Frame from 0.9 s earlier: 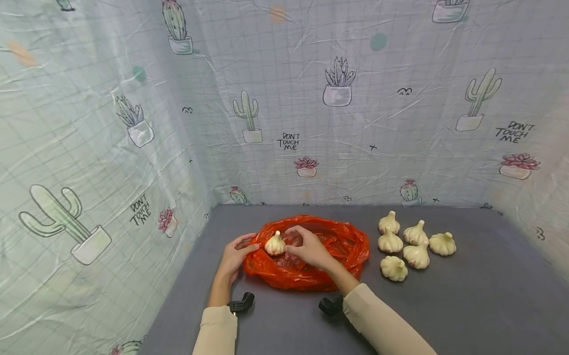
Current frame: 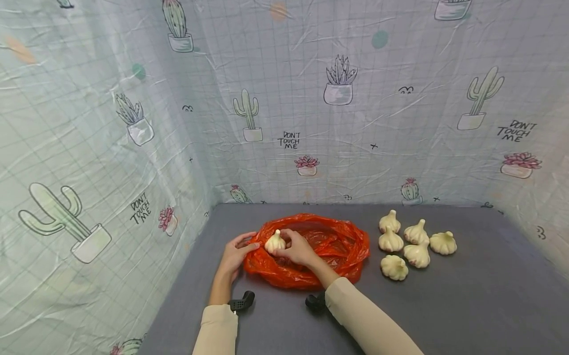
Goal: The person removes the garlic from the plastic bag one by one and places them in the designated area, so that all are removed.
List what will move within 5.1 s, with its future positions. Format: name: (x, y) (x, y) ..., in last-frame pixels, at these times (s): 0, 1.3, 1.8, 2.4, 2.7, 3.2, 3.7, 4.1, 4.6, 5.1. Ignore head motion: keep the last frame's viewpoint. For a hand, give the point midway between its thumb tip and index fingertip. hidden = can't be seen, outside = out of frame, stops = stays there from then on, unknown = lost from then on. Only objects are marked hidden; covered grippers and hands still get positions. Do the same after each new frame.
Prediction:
white garlic bulb: (275, 244) (279, 242) (283, 243) (289, 245) (295, 247) (313, 250) (331, 250) (349, 248) (373, 235) (396, 228)
right hand: (274, 243) (277, 242) (281, 244) (288, 246) (294, 249) (311, 251) (332, 252) (350, 251) (376, 238) (401, 228)

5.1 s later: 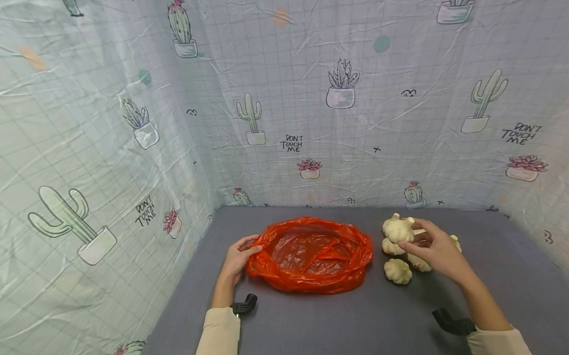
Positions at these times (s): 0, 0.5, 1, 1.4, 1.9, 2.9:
white garlic bulb: (399, 231) (425, 228) (441, 232) (448, 237) (450, 247) (448, 261)
right hand: (404, 232) (431, 227) (448, 231) (454, 237) (457, 248) (455, 263)

